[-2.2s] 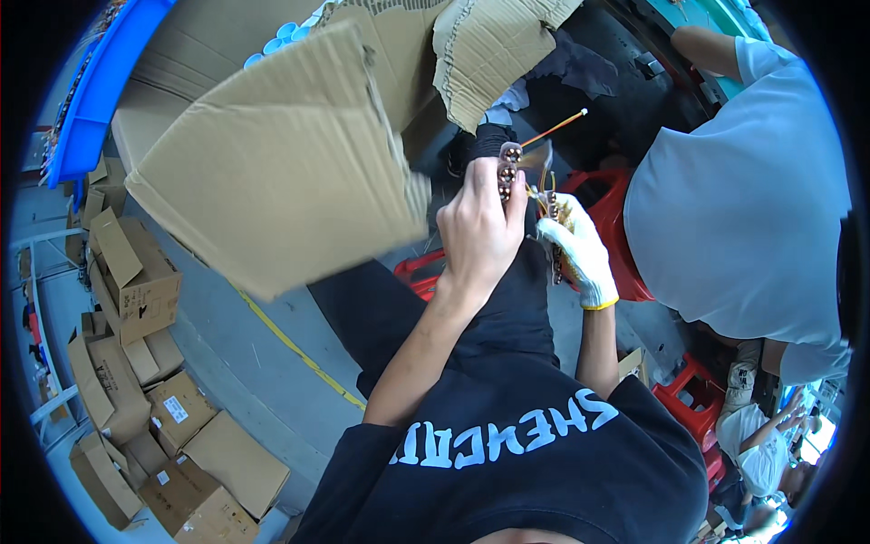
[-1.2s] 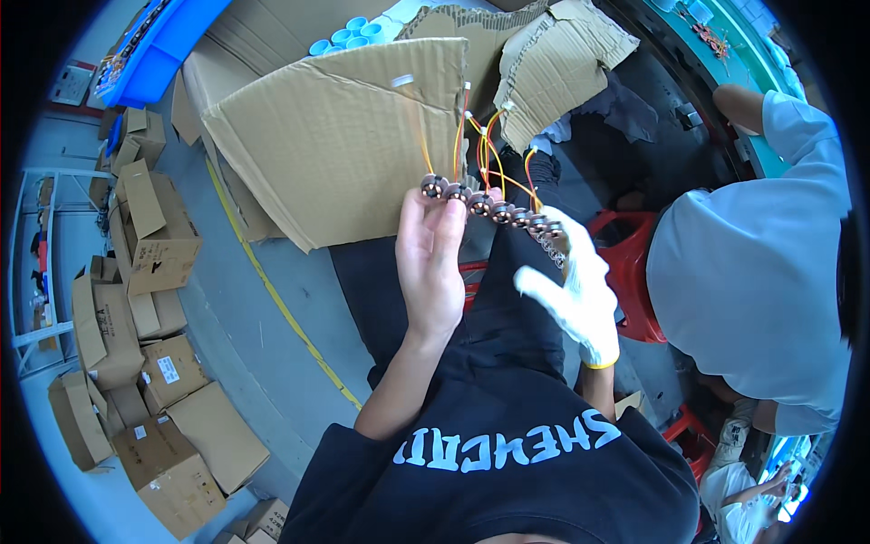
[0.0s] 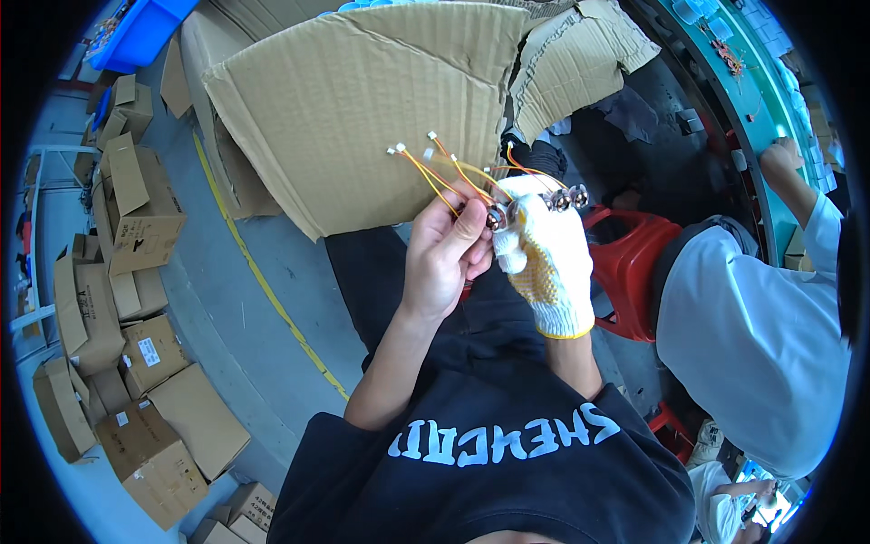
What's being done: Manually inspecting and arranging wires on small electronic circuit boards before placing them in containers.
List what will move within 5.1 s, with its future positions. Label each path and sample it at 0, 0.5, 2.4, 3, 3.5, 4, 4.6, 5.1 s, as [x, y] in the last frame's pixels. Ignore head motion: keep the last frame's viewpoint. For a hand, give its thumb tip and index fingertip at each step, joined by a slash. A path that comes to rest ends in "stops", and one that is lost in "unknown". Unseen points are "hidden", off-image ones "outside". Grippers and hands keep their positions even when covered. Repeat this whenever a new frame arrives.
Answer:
strip of round wired circuit boards: [514, 208] [516, 213] [507, 208] [496, 212] [494, 228] [526, 225] [595, 238] [345, 181]
left hand: [476, 200]/[483, 207] [459, 197]/[477, 205] [483, 203]/[491, 207] [479, 194]/[486, 193] [505, 224]/[511, 231] [479, 201]/[523, 201] [569, 208]/[598, 222] [330, 141]/[337, 166]
right hand: [521, 207]/[509, 182] [512, 225]/[506, 193] [527, 208]/[509, 196] [537, 225]/[520, 210] [564, 241]/[533, 213] [583, 231]/[573, 198] [609, 274]/[643, 242] [548, 246]/[580, 222]

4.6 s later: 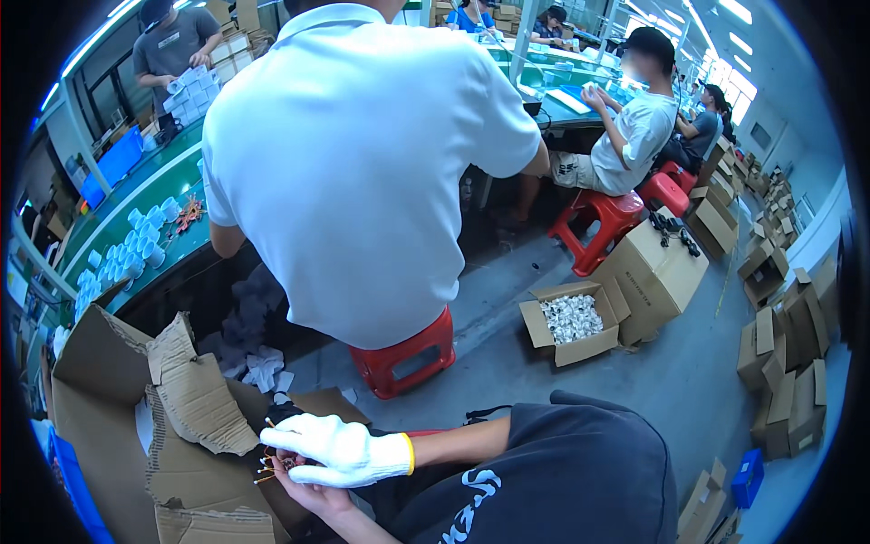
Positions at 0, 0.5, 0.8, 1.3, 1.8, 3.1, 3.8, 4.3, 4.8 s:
strip of round wired circuit boards: [283, 462] outside hidden hidden hidden hidden hidden hidden hidden
strip of round wired circuit boards: hidden [310, 447] [314, 448] [288, 405] [259, 422] [216, 418] [232, 461] [219, 482] [215, 499]
left hand: [274, 466]/[280, 447] outside unknown
right hand: [296, 467]/[274, 436] [328, 451]/[310, 421] [336, 458]/[312, 432] [302, 418]/[306, 417] [248, 417]/[247, 431] [227, 405]/[221, 423] [249, 464]/[244, 461] [210, 476]/[204, 475] [210, 493]/[207, 492]

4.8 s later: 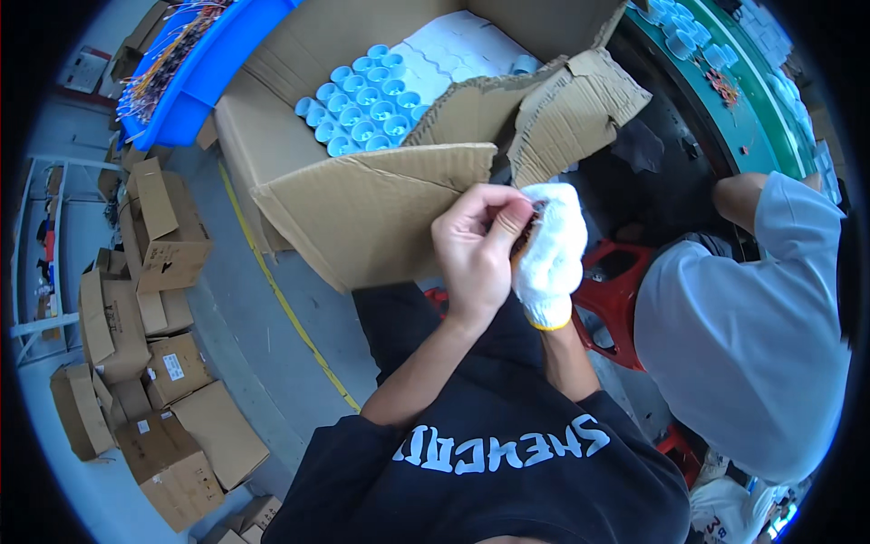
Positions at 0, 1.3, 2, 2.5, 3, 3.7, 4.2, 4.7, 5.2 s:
strip of round wired circuit boards: [526, 228] [565, 235] [561, 232] [559, 220] [579, 220] [584, 223] [596, 223] [589, 229] [600, 234]
left hand: [526, 201]/[524, 202] [528, 233]/[522, 227] [546, 241]/[543, 243] [543, 227]/[541, 224] [546, 241]/[542, 237] [541, 230]/[541, 234] [511, 270]/[509, 263] [546, 230]/[548, 222] [553, 228]/[558, 225]
right hand: [525, 212]/[522, 204] [607, 191]/[580, 195] [590, 208]/[571, 204] [593, 184]/[568, 183] [624, 190]/[590, 189] [617, 174]/[583, 185] [639, 205]/[613, 208] [629, 222]/[608, 211] [587, 237]/[623, 215]

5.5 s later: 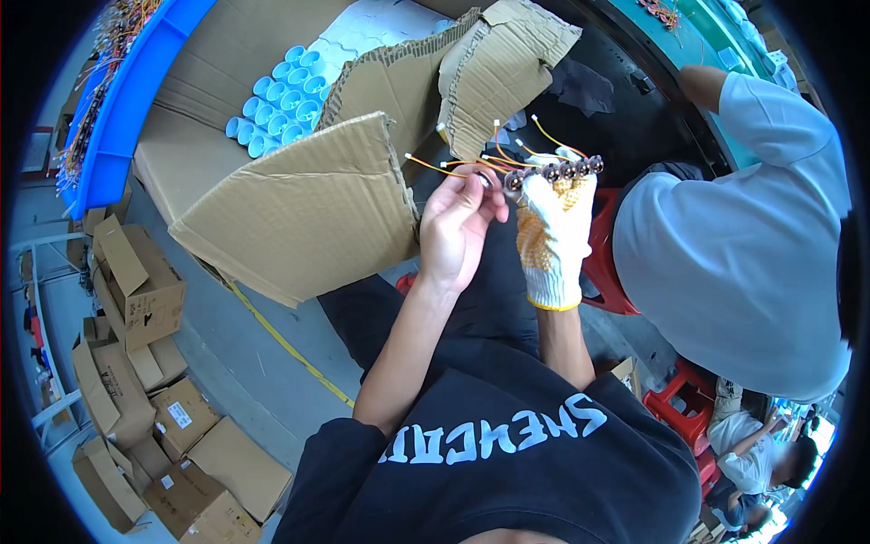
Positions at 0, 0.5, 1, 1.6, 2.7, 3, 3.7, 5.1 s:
strip of round wired circuit boards: [541, 174] [532, 179] [526, 185] [513, 185] [489, 190] [489, 200] [267, 233] hidden
left hand: [475, 179]/[493, 174] [488, 172]/[506, 171] [492, 176]/[509, 171] [489, 179]/[503, 175] [490, 169]/[502, 182] [470, 164]/[501, 179] [241, 175]/[324, 217] [61, 129]/[58, 130]
right hand: [535, 183]/[564, 154] [552, 182]/[558, 163] [550, 183]/[550, 164] [530, 191]/[524, 178] [521, 192]/[515, 173] [519, 201]/[517, 174] [582, 205]/[571, 196] [498, 204]/[496, 211]

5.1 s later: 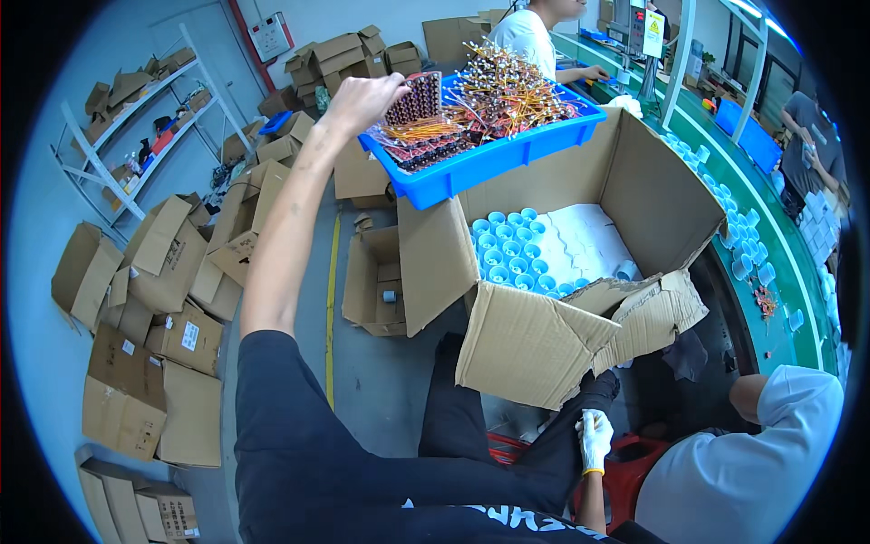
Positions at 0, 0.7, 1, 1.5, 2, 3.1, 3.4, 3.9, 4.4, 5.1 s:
panel of round wired circuit boards: [413, 101] [417, 116] [621, 422] [619, 441] [614, 445] [585, 453] [589, 448] [583, 445] [582, 446] [567, 457]
left hand: [399, 95]/[392, 90] [334, 103]/[375, 91] [571, 420]/[585, 409] [574, 444]/[576, 430] [602, 414]/[600, 419] [582, 420]/[577, 422] [590, 412]/[587, 418] [592, 417]/[589, 424] [591, 419]/[588, 430] [552, 408]/[551, 415]
right hand: [590, 412]/[584, 416] [581, 422]/[580, 412] [562, 480]/[583, 454] [614, 446]/[633, 421] [595, 454]/[608, 429] [587, 427]/[589, 423] [594, 423]/[597, 422] [596, 426]/[600, 418] [598, 428]/[606, 414] [567, 433]/[581, 413]

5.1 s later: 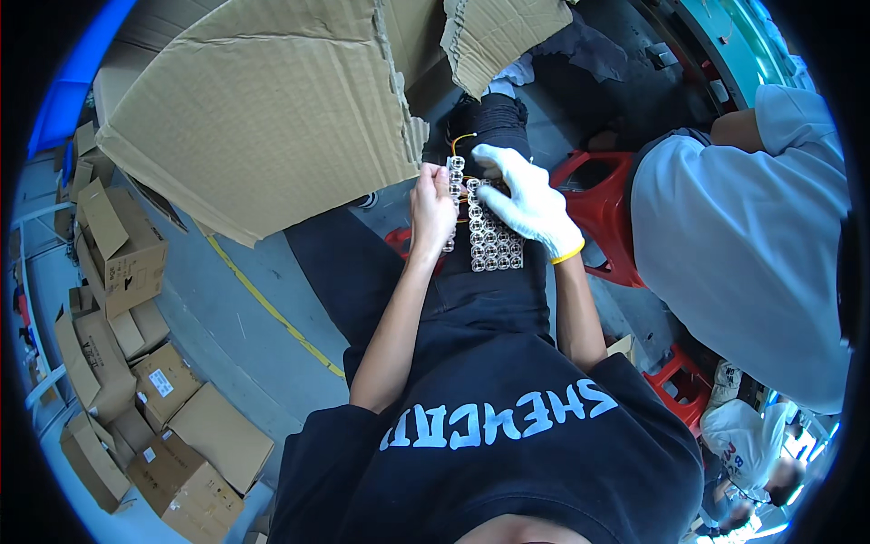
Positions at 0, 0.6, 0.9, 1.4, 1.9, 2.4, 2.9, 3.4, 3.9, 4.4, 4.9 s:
panel of round wired circuit boards: [496, 231] [517, 217] [558, 219] [558, 190] [525, 232] stops
strip of round wired circuit boards: [453, 201] [472, 205] [510, 213] [445, 220] [467, 202] [481, 186] [476, 176] [464, 178] [457, 147] [471, 150] [500, 146]
left hand: [443, 167]/[450, 177] [466, 164]/[475, 174] [508, 169]/[514, 181] [433, 171]/[454, 174] [451, 162]/[452, 169] [457, 158]/[464, 166] [430, 180]/[422, 176] [436, 170]/[436, 181] [442, 162]/[436, 168] [455, 160]/[454, 161] [459, 179]/[453, 173]
right hand: [482, 192]/[485, 155] [506, 227]/[532, 170] [570, 218]/[553, 170] [540, 214]/[557, 164] [526, 193]/[520, 174] [492, 172]/[474, 157] [510, 134]/[484, 132] [464, 166]/[457, 149] [467, 146]/[457, 134] [462, 145]/[467, 145] [538, 109]/[499, 129]

